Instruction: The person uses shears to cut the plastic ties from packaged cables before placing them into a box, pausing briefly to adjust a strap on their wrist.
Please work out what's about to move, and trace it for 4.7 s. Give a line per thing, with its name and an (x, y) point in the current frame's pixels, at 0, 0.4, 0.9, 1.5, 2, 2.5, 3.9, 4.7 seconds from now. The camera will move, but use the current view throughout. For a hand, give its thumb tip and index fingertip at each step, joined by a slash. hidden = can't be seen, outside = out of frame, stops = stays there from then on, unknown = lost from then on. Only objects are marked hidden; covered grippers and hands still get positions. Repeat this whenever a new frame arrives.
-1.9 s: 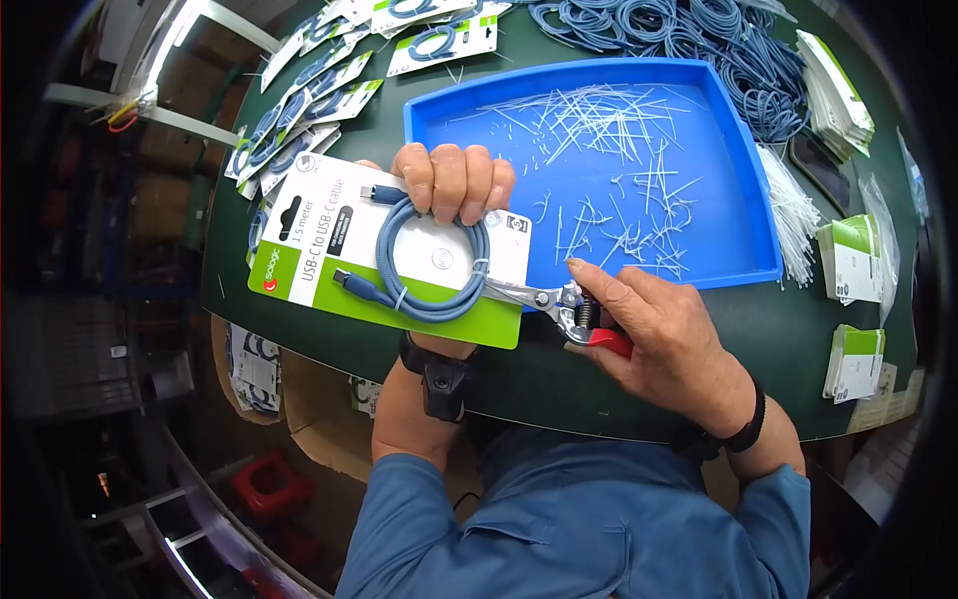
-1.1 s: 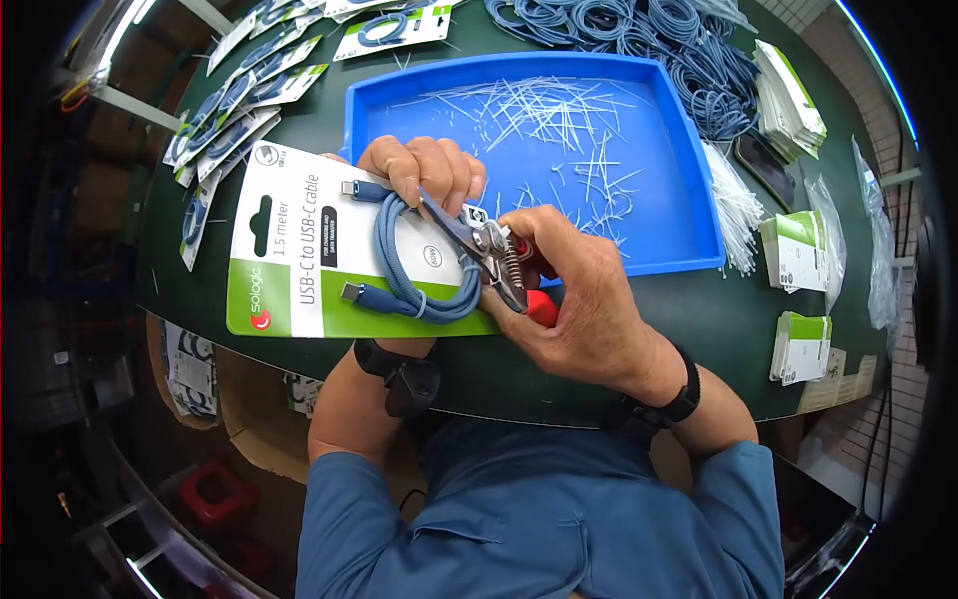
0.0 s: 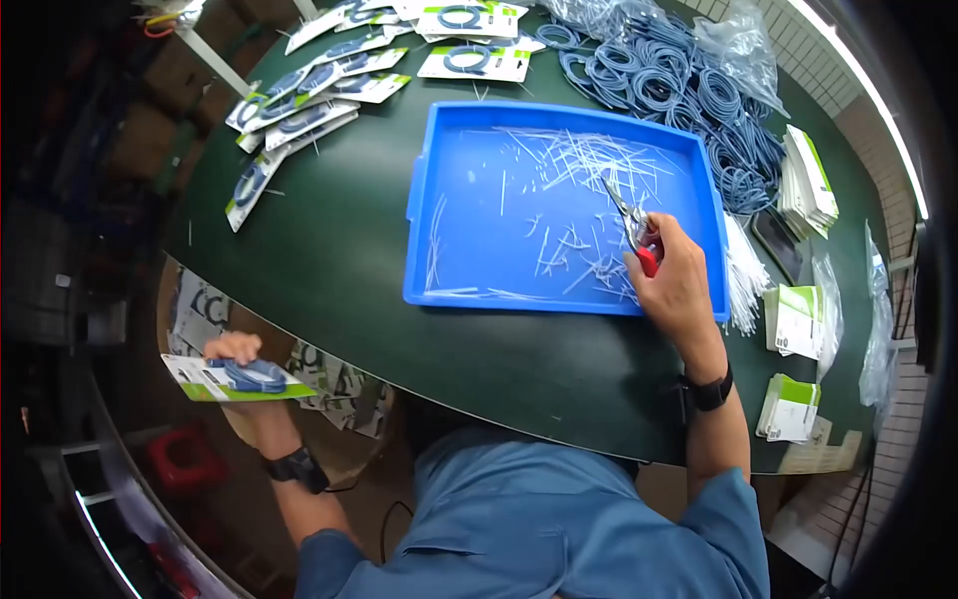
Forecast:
red-handled shears: (635, 234) (639, 229) (634, 232) (633, 230) (595, 249) (702, 247) stops
left hand: (196, 351)/(229, 346) (226, 407)/(234, 395) (247, 367)/(253, 354) (261, 368)/(263, 361) (203, 163)/(213, 140) outside outside unknown
right hand: (638, 257)/(651, 222) (619, 253)/(634, 216) (616, 255)/(633, 216) (615, 252)/(634, 214) (622, 232)/(632, 198) (556, 327)/(554, 284) (577, 343)/(583, 307) (604, 314)/(597, 297)

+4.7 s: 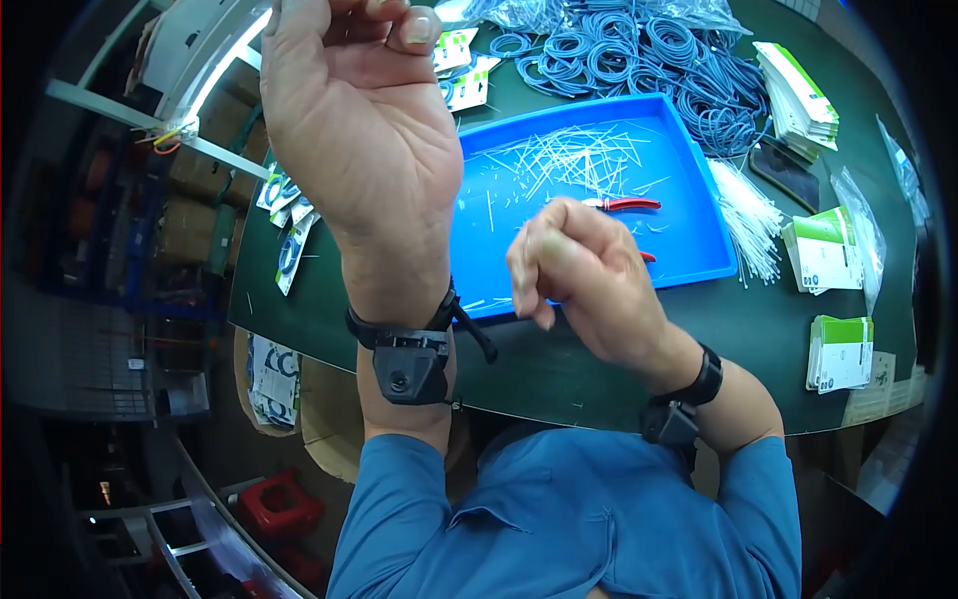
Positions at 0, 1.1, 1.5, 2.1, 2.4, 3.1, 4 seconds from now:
left hand: (273, 2)/outside (638, 82)/(684, 62) (642, 113)/(683, 98) (674, 160)/(706, 151) (723, 182)/(740, 185) (338, 9)/outside (258, 21)/(237, 70)
right hand: (494, 305)/(499, 291) (527, 318)/(511, 277) (515, 309)/(501, 246) (508, 272)/(514, 225) (539, 302)/(533, 262) (495, 289)/(478, 282) (487, 331)/(467, 303)

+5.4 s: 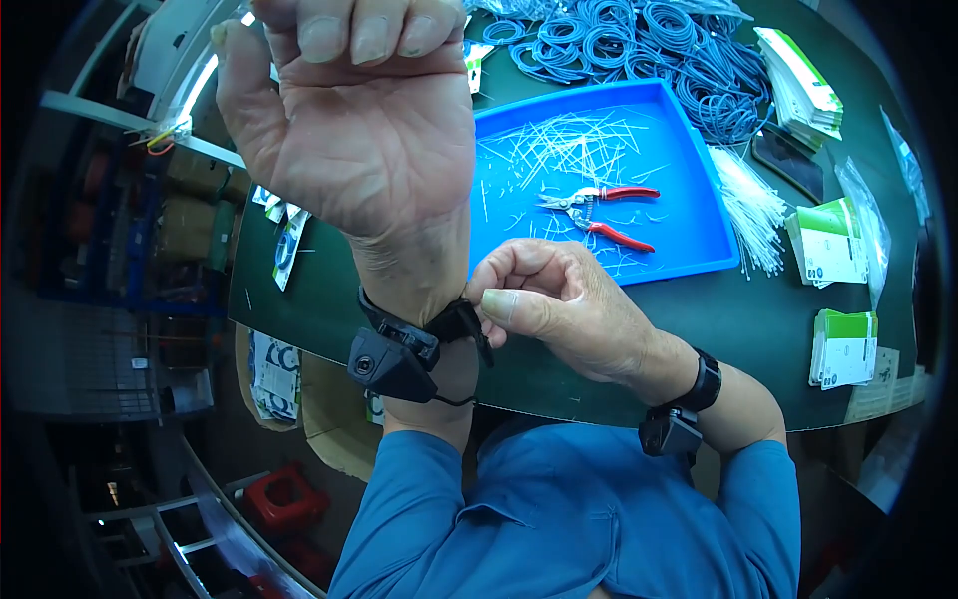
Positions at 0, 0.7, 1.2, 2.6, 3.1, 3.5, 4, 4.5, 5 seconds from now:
left hand: (226, 21)/outside (177, 42)/(177, 93) (186, 49)/(186, 112) (552, 66)/(543, 59) (575, 62)/(574, 58) (575, 47)/(569, 40) (464, 14)/(466, 12) (304, 48)/(311, 31) (366, 38)/(377, 27)
right hand: (479, 309)/(470, 299) (479, 306)/(482, 311) (473, 319)/(477, 316) (593, 144)/(588, 141) (469, 277)/(435, 227) (496, 271)/(455, 220) (476, 316)/(444, 275) (451, 290)/(451, 231) (457, 285)/(465, 242)

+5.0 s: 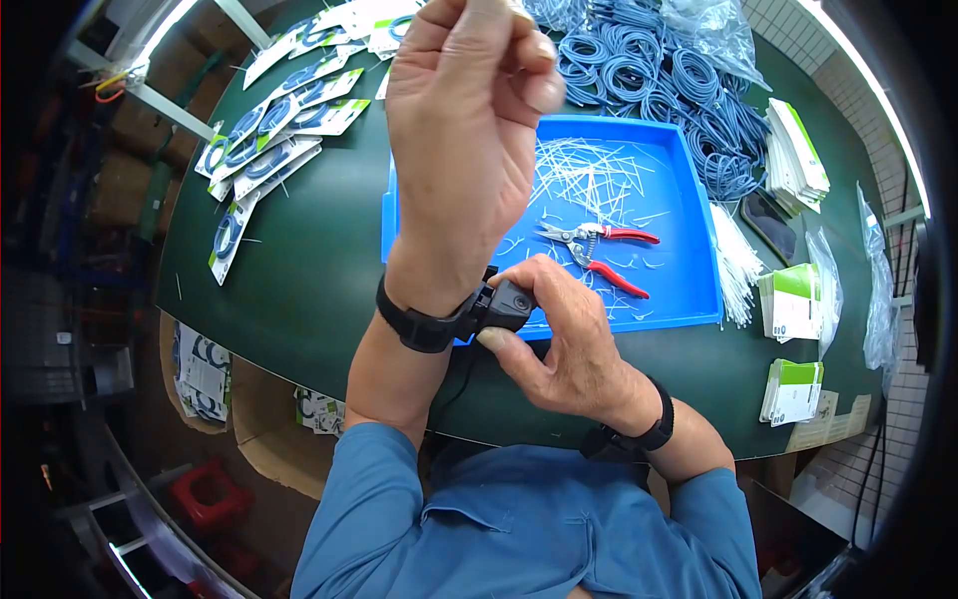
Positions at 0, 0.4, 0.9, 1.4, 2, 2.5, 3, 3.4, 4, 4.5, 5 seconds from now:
red-handled shears: (590, 247) (590, 247) (585, 239) (606, 227) (636, 208) (641, 195) (606, 225) (674, 217) (620, 278) (620, 264) (607, 265)
blue cable on retail card: (229, 237) (229, 237) (229, 237) (229, 237) (231, 225) (224, 221) (358, 182) (573, 146) (545, 171) (563, 192) (576, 207)
left hand: outside (452, 24)/(462, 1) (316, 98)/(340, 105) (186, 157)/(203, 173) (239, 220)/(225, 207) (219, 245)/(206, 234) (295, 177)/(316, 147) (536, 102)/(560, 91) (539, 165)/(546, 130) (569, 197)/(579, 167) (591, 212)/(598, 180)
right hand: (483, 335)/(503, 287) (476, 369)/(482, 294) (612, 285)/(616, 230) (619, 265)/(627, 231) (627, 245)/(642, 199) (633, 225)/(625, 200) (621, 276)/(616, 224) (676, 272)/(670, 227) (630, 319)/(666, 245) (634, 303)/(683, 233) (625, 307)/(669, 241)

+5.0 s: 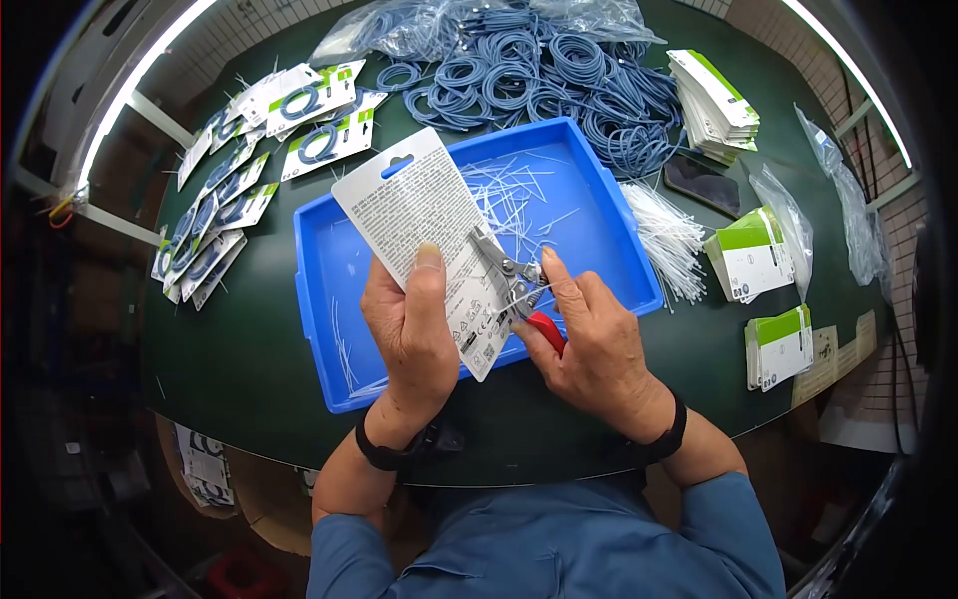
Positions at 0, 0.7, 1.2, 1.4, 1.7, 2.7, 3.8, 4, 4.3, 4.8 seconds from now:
red-handled shears: (519, 285) (501, 320) (503, 317) (501, 316) (504, 317) (496, 313) (411, 371) (407, 367) (412, 367) (433, 342)
blue cable on retail card: (434, 247) (390, 243) (397, 245) (395, 245) (397, 244) (437, 250) (243, 335) (243, 335) (260, 332) (259, 337)
left hand: (424, 254)/(436, 216) (359, 213)/(378, 195) (368, 216)/(388, 197) (362, 219)/(383, 198) (362, 217)/(386, 200) (407, 240)/(428, 214) (208, 234)/(247, 310) (206, 235)/(246, 306) (223, 231)/(255, 307) (212, 240)/(248, 305)
right hand: (528, 328)/(551, 247) (519, 361)/(514, 281) (521, 362)/(518, 277) (521, 360)/(518, 278) (522, 365)/(520, 284) (513, 361)/(518, 275) (459, 414)/(424, 331) (450, 413)/(422, 330) (461, 408)/(425, 329) unknown

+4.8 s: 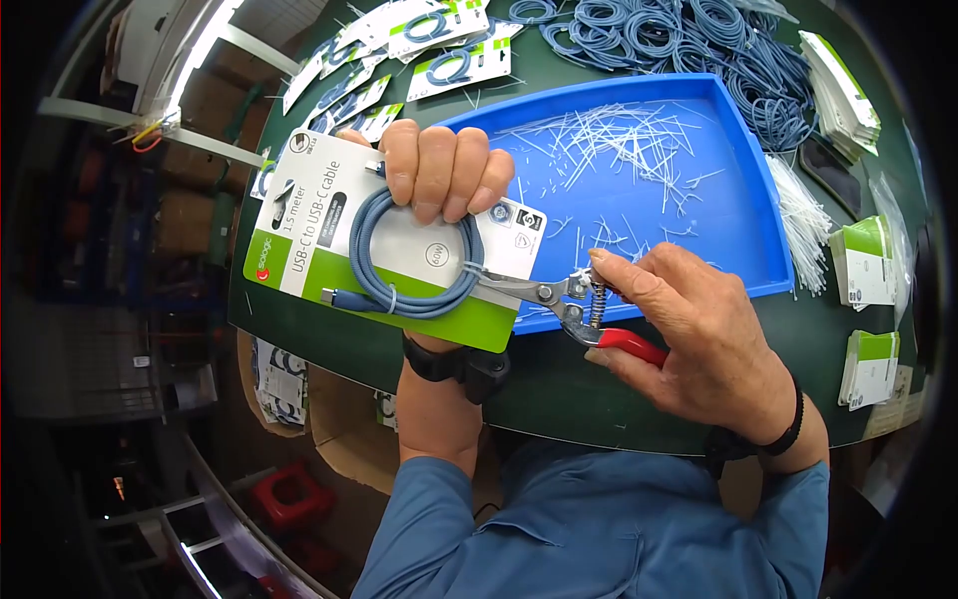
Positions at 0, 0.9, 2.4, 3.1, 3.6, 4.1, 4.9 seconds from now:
red-handled shears: (600, 274) (648, 227) (680, 190) (672, 183) (662, 192) (658, 203) (672, 250)
blue cable on retail card: (394, 244) (465, 244) (396, 276) hidden hidden hidden hidden
blue cable on retail card: (315, 133) (315, 133) (315, 133) (315, 133) (315, 133) (311, 133) (504, 161)
left hand: (350, 128)/(393, 201) (441, 170)/(472, 190) (307, 198)/(390, 226) (248, 374)/(267, 370) (319, 120)/(296, 122) (325, 134)/(302, 132) (446, 156)/(465, 109)

